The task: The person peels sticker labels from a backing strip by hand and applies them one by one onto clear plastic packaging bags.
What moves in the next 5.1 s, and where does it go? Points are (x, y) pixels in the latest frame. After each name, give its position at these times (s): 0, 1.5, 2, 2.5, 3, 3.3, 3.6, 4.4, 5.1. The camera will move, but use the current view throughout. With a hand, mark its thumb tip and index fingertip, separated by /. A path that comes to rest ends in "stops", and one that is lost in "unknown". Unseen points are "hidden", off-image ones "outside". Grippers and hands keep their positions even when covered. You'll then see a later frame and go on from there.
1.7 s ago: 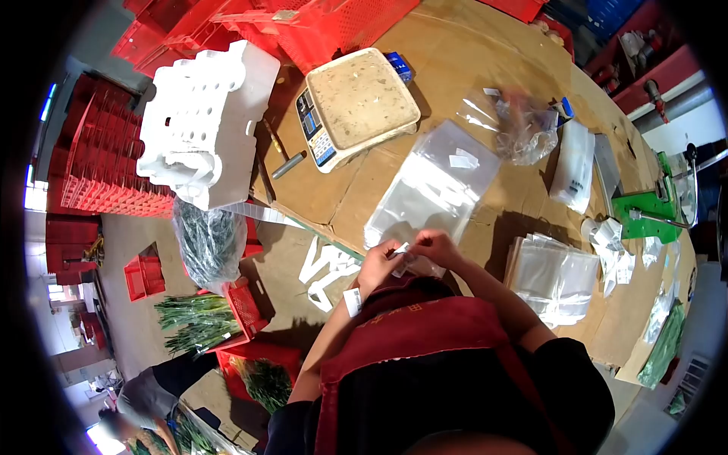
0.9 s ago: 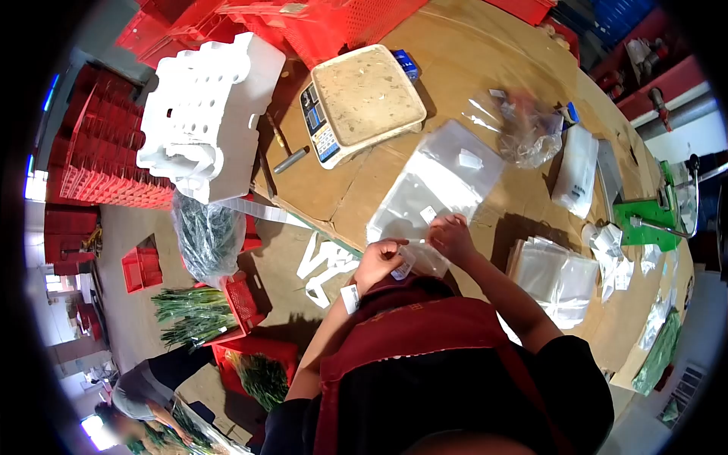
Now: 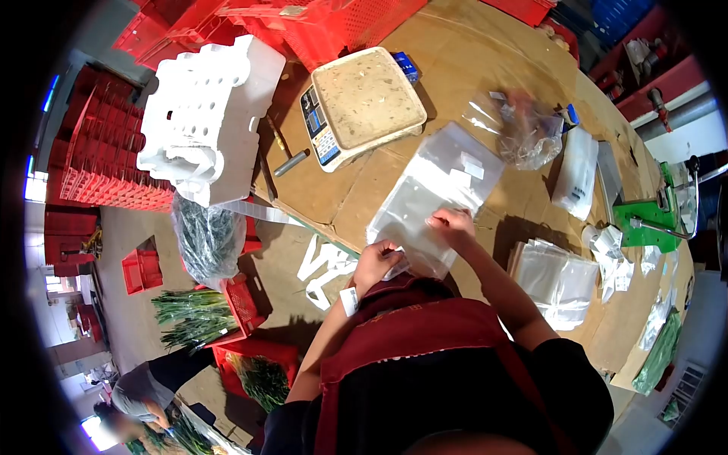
clear plastic bag: hidden hidden hidden hidden hidden hidden hidden (418, 215) (433, 199)
left hand: (398, 256)/(399, 250) (410, 257)/(411, 251) (402, 253)/(397, 256) (403, 255)/(401, 251) (411, 261)/(413, 257) (400, 255)/(396, 255) (399, 255)/(394, 259) (406, 251)/(403, 253) (401, 254)/(397, 253)
right hand: (427, 227)/(433, 223) (415, 251)/(420, 244) (428, 246)/(431, 231) (441, 227)/(444, 225) (415, 254)/(422, 251) (428, 240)/(437, 224) (430, 243)/(433, 239) (417, 250)/(422, 242) (476, 209)/(477, 206)

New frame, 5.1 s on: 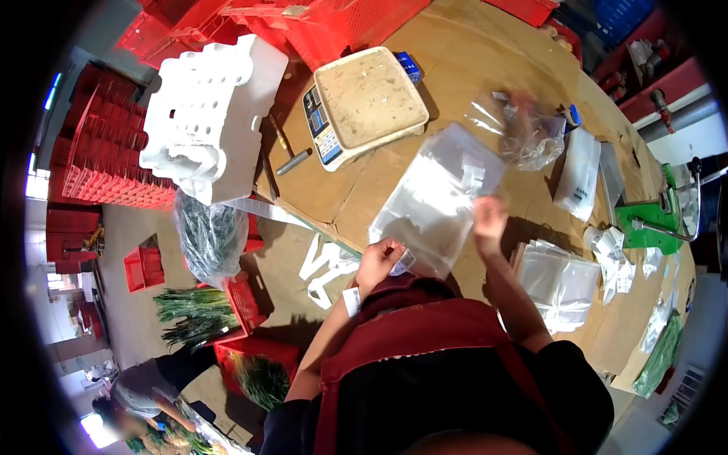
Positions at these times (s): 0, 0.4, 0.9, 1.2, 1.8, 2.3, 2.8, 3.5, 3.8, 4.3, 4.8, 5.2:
white sticker label strip: (403, 263) (406, 258) (402, 265) (398, 264) (413, 258) (399, 261) (399, 262) (399, 255) (407, 247) (398, 242) (398, 251) (407, 252)
clear plastic bag: (435, 199) (441, 184) hidden hidden hidden hidden hidden hidden hidden hidden hidden hidden
clear plastic bag: hidden hidden hidden hidden hidden (424, 216) (443, 191) (440, 188) (441, 183) hidden hidden hidden
clear plastic bag: hidden hidden hidden hidden hidden hidden hidden hidden hidden (424, 216) (449, 189) (446, 184)
left hand: (402, 254)/(398, 252) (410, 255)/(412, 247) (402, 251)/(396, 253) (399, 251)/(394, 254) (416, 258)/(416, 251) (399, 251)/(393, 253) (400, 252)/(397, 252) (400, 253)/(398, 250) (404, 247)/(405, 241) (397, 239)/(398, 234) (395, 245)/(396, 245) (413, 257)/(417, 248)
right hand: (478, 209)/(479, 206) (417, 254)/(417, 243) (431, 249)/(433, 237) (434, 249)/(436, 241) (435, 243)/(440, 238) (432, 235)/(436, 217) (486, 193)/(487, 190) (460, 197)/(480, 174) (443, 247)/(445, 238) (424, 259)/(425, 235) (487, 193)/(497, 179) (417, 252)/(422, 246)

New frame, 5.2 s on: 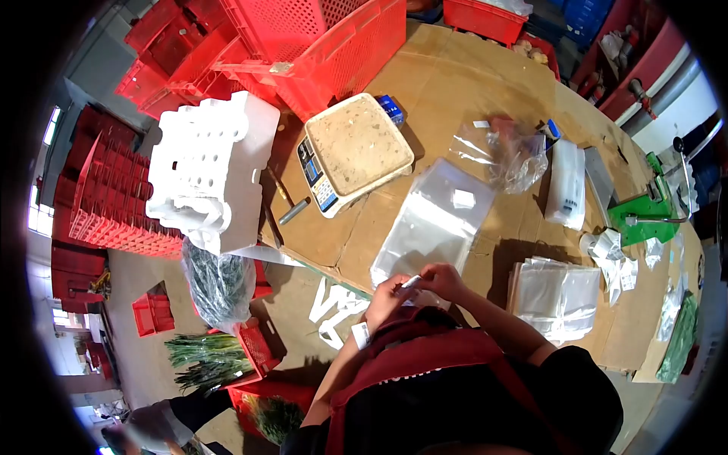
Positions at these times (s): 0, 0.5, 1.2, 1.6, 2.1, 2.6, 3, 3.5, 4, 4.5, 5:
white sticker label strip: (407, 287) (400, 300) (404, 290) (401, 296) (399, 302) (393, 303) (404, 291) (401, 298) (402, 289) (398, 299) (397, 301)
clear plastic bag: hidden hidden hidden (422, 249) (422, 250) (436, 223) (435, 217) hidden hidden hidden hidden
left hand: (412, 290)/(415, 282) (398, 285)/(395, 288) (406, 290)/(406, 285) (397, 286)/(392, 290) (396, 290)/(391, 295) (393, 291)/(390, 293) (411, 291)/(408, 286) (397, 289)/(394, 291) (410, 293)/(410, 285) (394, 289)/(390, 292) (394, 291)/(391, 294)
right hand: (416, 285)/(420, 279) (428, 280)/(430, 269) (417, 277)/(423, 276) (428, 275)/(429, 266) (426, 275)/(432, 270) (478, 221)/(482, 218) (412, 286)/(418, 281) (429, 276)/(431, 266) (417, 280)/(419, 275) (423, 276)/(428, 265) (429, 273)/(429, 269)

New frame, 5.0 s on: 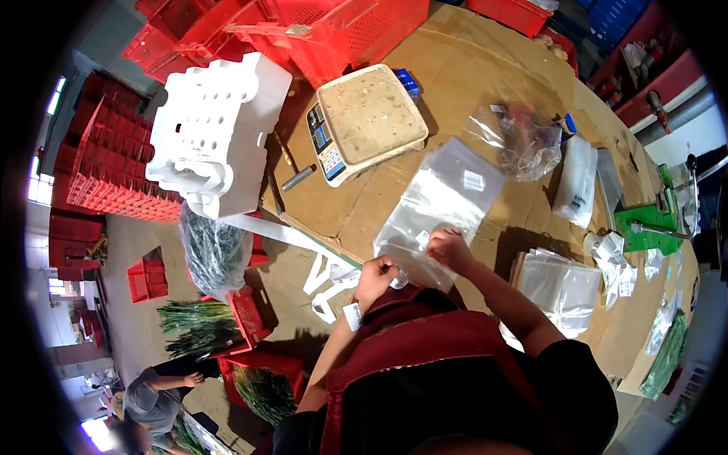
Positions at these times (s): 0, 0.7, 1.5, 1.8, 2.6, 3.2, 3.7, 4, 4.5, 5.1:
white sticker label strip: (398, 279) (402, 278) (402, 270) (401, 267) (394, 276) (415, 271) (399, 273) (402, 275) stops
clear plastic bag: (425, 229) (430, 223) (440, 198) hidden hidden hidden hidden hidden hidden hidden
clear plastic bag: hidden hidden hidden hidden hidden hidden (425, 227) (434, 216) (432, 218) (434, 212)
left hand: (396, 268)/(392, 271) (399, 274)/(404, 265) (401, 261)/(404, 253) (400, 259)/(398, 259) (392, 262)/(389, 267) (414, 267)/(415, 258) (399, 263)/(396, 264) (401, 266)/(397, 267) (403, 271)/(404, 265) (404, 268)/(405, 263)
right hand: (432, 253)/(433, 248) (421, 251)/(425, 247) (408, 261)/(412, 255) (415, 245)/(420, 246) (430, 259)/(434, 252) (429, 252)/(435, 249) (428, 254)/(431, 240) (456, 221)/(457, 218) (423, 250)/(429, 247) (410, 266)/(415, 260)

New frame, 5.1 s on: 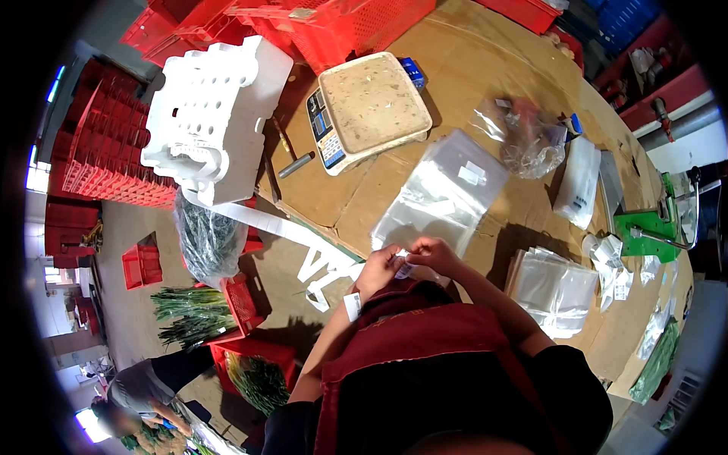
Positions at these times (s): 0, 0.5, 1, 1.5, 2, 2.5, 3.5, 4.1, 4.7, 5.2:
white sticker label strip: (403, 265) (401, 263) (400, 252) (402, 264) (396, 264) (394, 267) (397, 264) (387, 275) (372, 287) (411, 301)
clear plastic bag: hidden hidden (425, 221) (444, 198) (442, 189) hidden hidden hidden hidden hidden
clear plastic bag: hidden hidden hidden hidden (424, 224) (444, 197) (450, 192) (441, 193) hidden hidden
clear plastic bag: hidden hidden hidden hidden hidden hidden hidden (420, 226) (462, 190) (439, 218)
left hand: (402, 261)/(403, 256) (402, 258)/(404, 250) (399, 255)/(392, 256) (402, 260)/(399, 259) (399, 261)/(395, 258) (399, 262)/(397, 258) (400, 250)/(398, 249) (393, 260)/(385, 260) (367, 291)/(364, 297) (428, 324)/(429, 314)
right hand: (408, 260)/(413, 254) (408, 257)/(415, 252) (427, 252)/(433, 237) (459, 221)/(464, 211) (427, 243)/(434, 231) (475, 207)/(480, 201) (494, 199)/(499, 196) (427, 263)/(429, 257) (552, 192)/(553, 190) (429, 302)/(421, 291)

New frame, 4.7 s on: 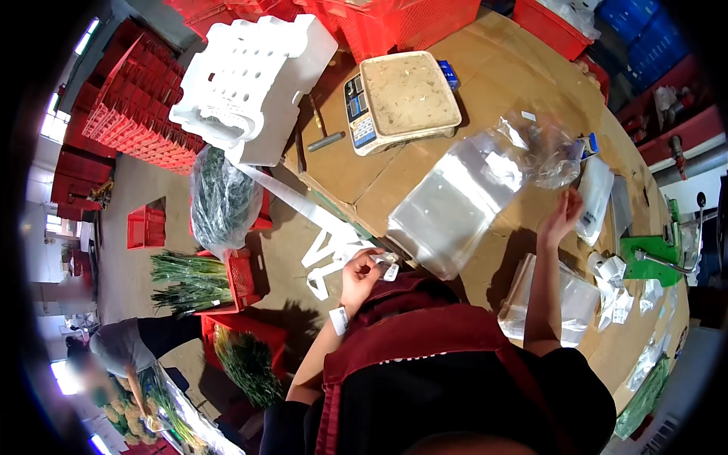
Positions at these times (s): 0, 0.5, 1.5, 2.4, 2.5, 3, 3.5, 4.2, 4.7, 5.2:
white sticker label strip: (384, 264) (423, 279) (395, 317) (334, 303) (357, 297) (388, 341) (392, 354) (322, 282) (347, 247) (403, 251)
clear plastic bag: (483, 182) (460, 201) hidden hidden hidden hidden hidden hidden hidden hidden
left hand: (379, 267)/(375, 272) (437, 304)/(440, 293) (314, 346)/(320, 351) (321, 315)/(317, 306) (357, 304)/(352, 293) (393, 328)/(397, 324) (394, 338)/(394, 334) (312, 284)/(316, 276) (339, 242)/(345, 236) (402, 249)/(406, 243)
right hand: (566, 195)/(567, 194) (440, 283)/(433, 272) (517, 314)/(520, 299) (354, 302)/(341, 280) (376, 309)/(363, 283) (421, 331)/(414, 300) (426, 362)/(425, 341) (353, 271)/(353, 258) outside/(228, 411) (414, 253)/(420, 245)

